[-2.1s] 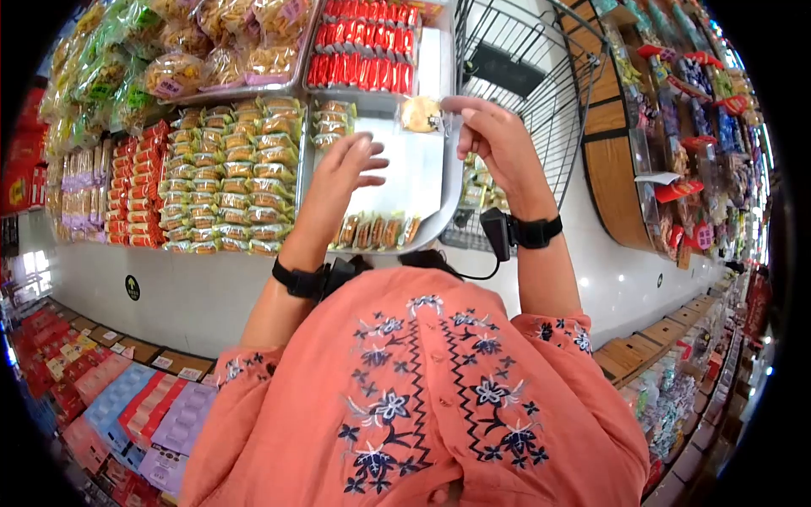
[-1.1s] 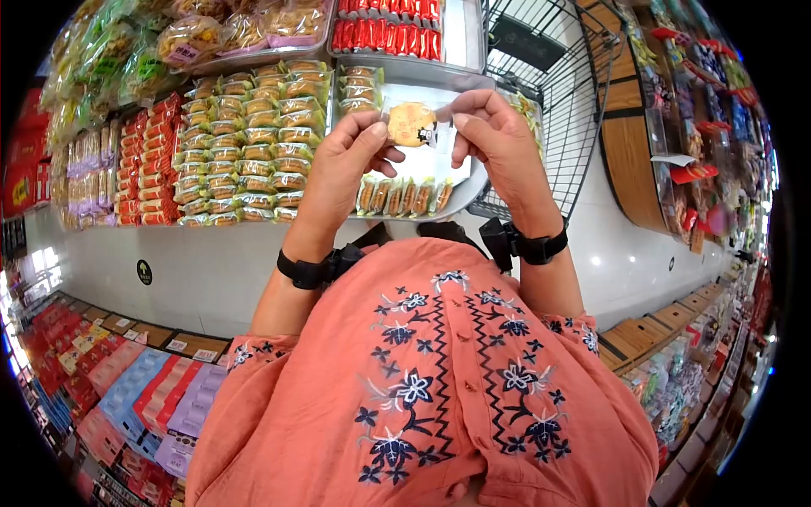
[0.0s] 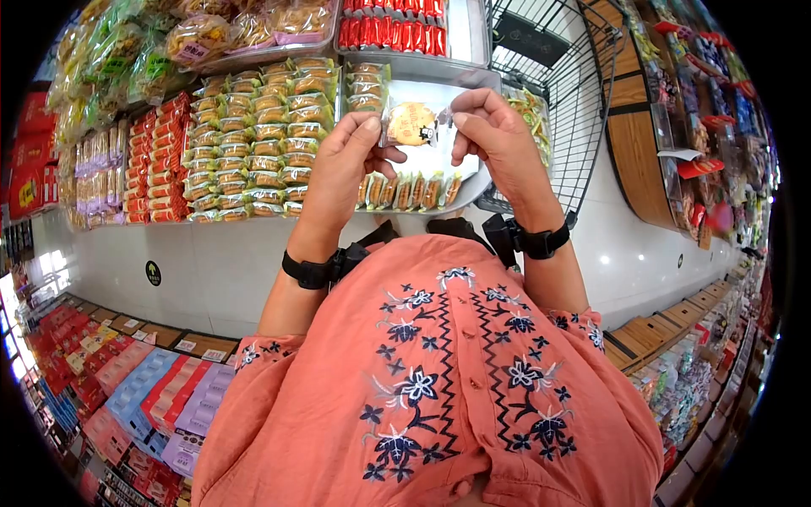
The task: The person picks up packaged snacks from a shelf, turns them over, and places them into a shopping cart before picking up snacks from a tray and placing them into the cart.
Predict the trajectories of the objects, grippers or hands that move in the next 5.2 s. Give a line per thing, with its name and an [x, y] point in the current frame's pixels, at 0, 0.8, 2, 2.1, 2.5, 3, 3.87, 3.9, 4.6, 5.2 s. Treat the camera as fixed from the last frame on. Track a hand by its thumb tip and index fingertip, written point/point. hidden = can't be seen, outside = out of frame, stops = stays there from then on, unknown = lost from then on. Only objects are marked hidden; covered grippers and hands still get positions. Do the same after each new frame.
left hand: [373, 121]/[387, 123] [376, 120]/[383, 115] [379, 108]/[381, 83] [379, 107]/[382, 83] [384, 106]/[385, 81] [382, 108]/[387, 85] [381, 114]/[385, 87] [381, 114]/[385, 87] [387, 114]/[395, 112] [387, 108]/[393, 118]
right hand: [462, 117]/[456, 111] [456, 112]/[447, 107] [464, 114]/[456, 105] [465, 113]/[457, 102] [460, 116]/[454, 101] [459, 117]/[449, 105] [458, 124]/[446, 108] [457, 124]/[446, 108] [452, 117]/[447, 121] [446, 127]/[443, 135]

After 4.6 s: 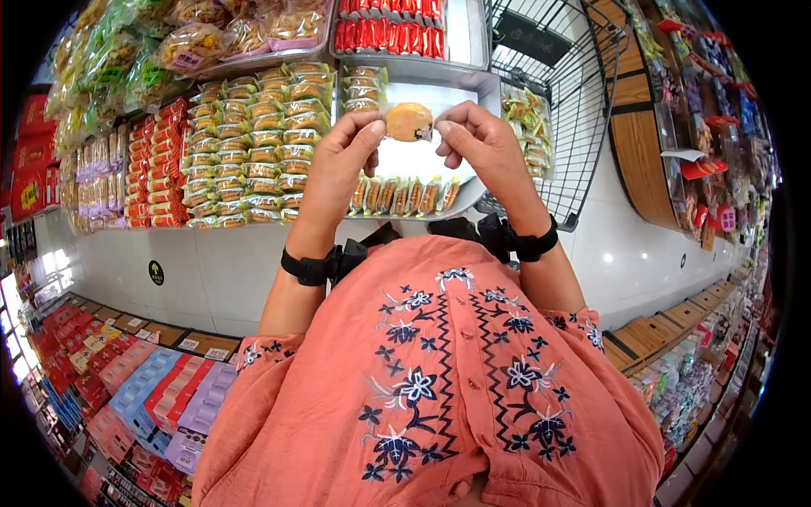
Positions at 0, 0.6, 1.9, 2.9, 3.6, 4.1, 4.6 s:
round cookie in clear wrapper: [408, 122] [406, 128] [420, 128] [466, 50] [458, 52] stops
left hand: [378, 124]/[387, 121] [379, 118]/[386, 127] [393, 112]/[399, 116] [442, 119]/[443, 125] [497, 121]/[493, 129] [481, 137]/[479, 145] [485, 134]/[482, 140]
right hand: [445, 126]/[440, 129] [438, 136]/[436, 144] [456, 128]/[454, 136] [497, 50]/[486, 53] [520, 123]/[518, 120] [483, 116]/[485, 107] [509, 102]/[509, 106]

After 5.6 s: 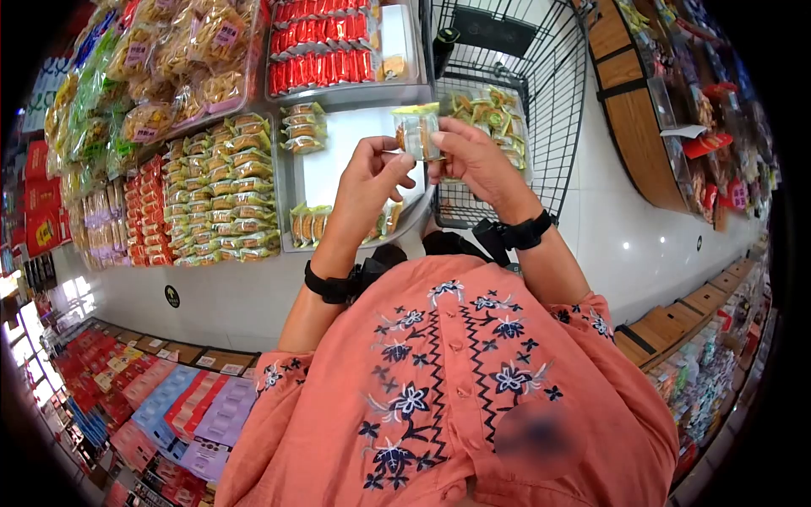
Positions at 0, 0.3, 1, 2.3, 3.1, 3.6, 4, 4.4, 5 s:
pastry in green-edged wrapper: [417, 132] [394, 138] [351, 150] [309, 159] stops
left hand: [406, 155]/[401, 148] [380, 162]/[375, 151] [346, 170]/[347, 154] [316, 188]/[301, 174] [306, 161]/[304, 156] [304, 169]/[304, 166] [359, 159]/[362, 154] [400, 157]/[399, 157] [420, 155]/[418, 156]
right hand: [437, 134]/[419, 132] [407, 138]/[394, 142] [373, 137]/[369, 138] [326, 161]/[327, 161] [320, 160]/[321, 157] [368, 127]/[365, 128] [479, 115]/[476, 112] [455, 145]/[461, 134] [451, 142]/[460, 127]

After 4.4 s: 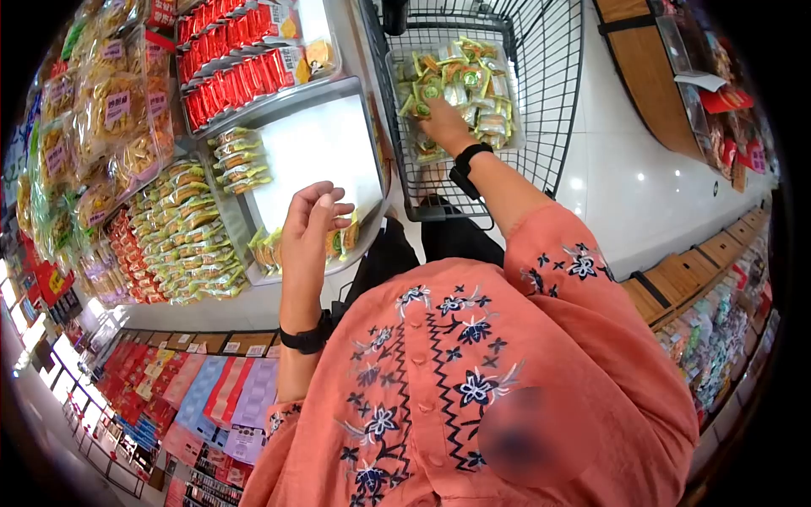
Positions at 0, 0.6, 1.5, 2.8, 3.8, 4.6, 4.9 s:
pastry in green-edged wrapper: [419, 106] [424, 100] [337, 173] [251, 221] [257, 201] [250, 189] [251, 191]
left hand: [325, 197]/[330, 186] [350, 186]/[354, 177] [330, 216]/[305, 184] [217, 246]/[243, 234] [239, 243]/[250, 222] [236, 217]/[248, 209] [237, 217]/[249, 212]
right hand: [422, 120]/[428, 105] [417, 117]/[428, 95] [330, 190]/[312, 185] [252, 235]/[263, 236] [270, 200]/[274, 198] [264, 193]/[270, 184] [266, 194]/[269, 187]

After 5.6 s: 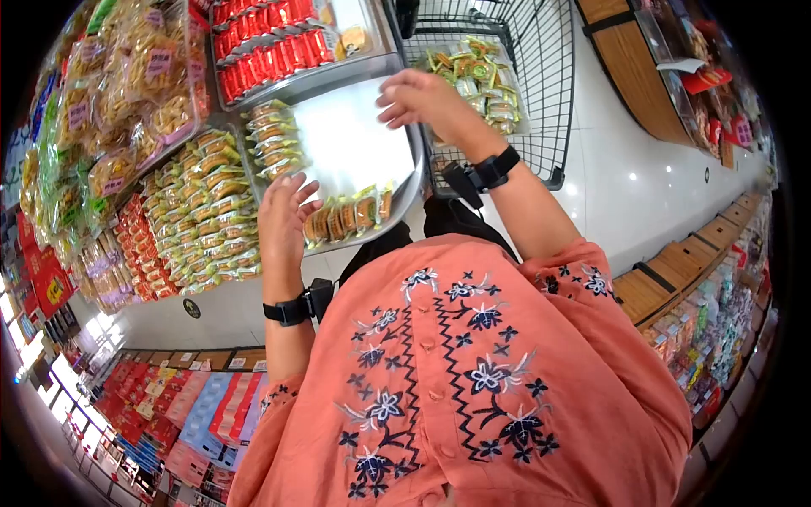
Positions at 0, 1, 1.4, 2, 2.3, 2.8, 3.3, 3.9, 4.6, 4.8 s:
pastry in green-edged wrapper: hidden [441, 118] [463, 97] [418, 129] [379, 141] [336, 160] [310, 172] [305, 182] [284, 181] [284, 178]
left hand: [285, 179]/[292, 173] [385, 149]/[388, 147] [415, 132]/[404, 122] [410, 138]/[414, 130] [357, 156]/[367, 146] [308, 175]/[321, 162] [301, 190]/[286, 167] [286, 206]/[270, 190] [294, 212]/[283, 201] [293, 208]/[281, 201]
right hand: [390, 89]/[383, 93] [451, 116]/[453, 116] [483, 93]/[481, 102] [459, 106]/[454, 118] [402, 134]/[398, 136] [350, 156]/[356, 156] [334, 183]/[332, 156] [313, 195]/[302, 177] [298, 187]/[302, 175] [296, 182]/[304, 172]

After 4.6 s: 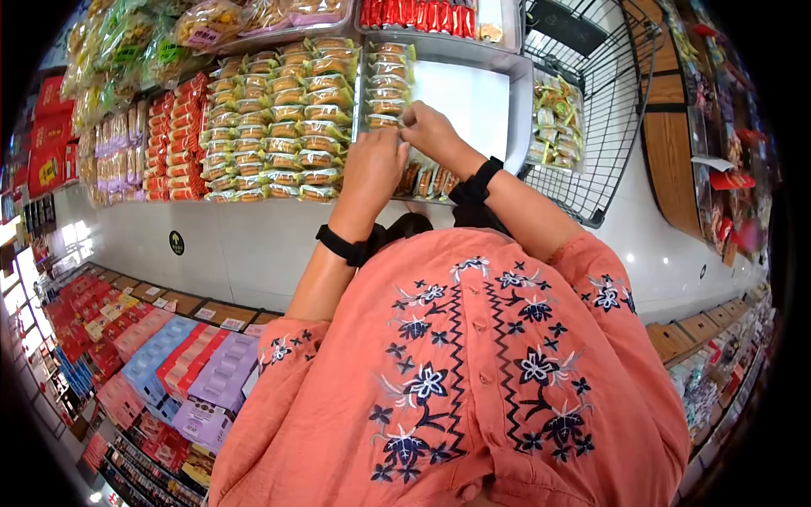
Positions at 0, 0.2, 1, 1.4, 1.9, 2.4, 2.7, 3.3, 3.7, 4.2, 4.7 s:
pastry in green-edged wrapper: hidden hidden hidden hidden hidden hidden hidden [536, 134] [557, 129] [541, 86] [456, 102]
left hand: [405, 146]/[396, 132] [405, 142]/[394, 131] [409, 148]/[395, 131] [411, 140]/[396, 119] [412, 139]/[393, 123] [410, 136]/[391, 120] [412, 133]/[393, 116] [413, 137]/[393, 120] [406, 134]/[386, 122] [485, 86]/[486, 96] [429, 95]/[424, 79]
right hand: [402, 131]/[408, 122] [401, 125]/[409, 121] [417, 121]/[416, 127] [447, 112]/[438, 119] [542, 94]/[526, 97] [561, 121]/[553, 124] [538, 143]/[536, 133] [539, 147]/[534, 140] [559, 127]/[559, 127] [561, 96]/[543, 81] [498, 86]/[472, 83]

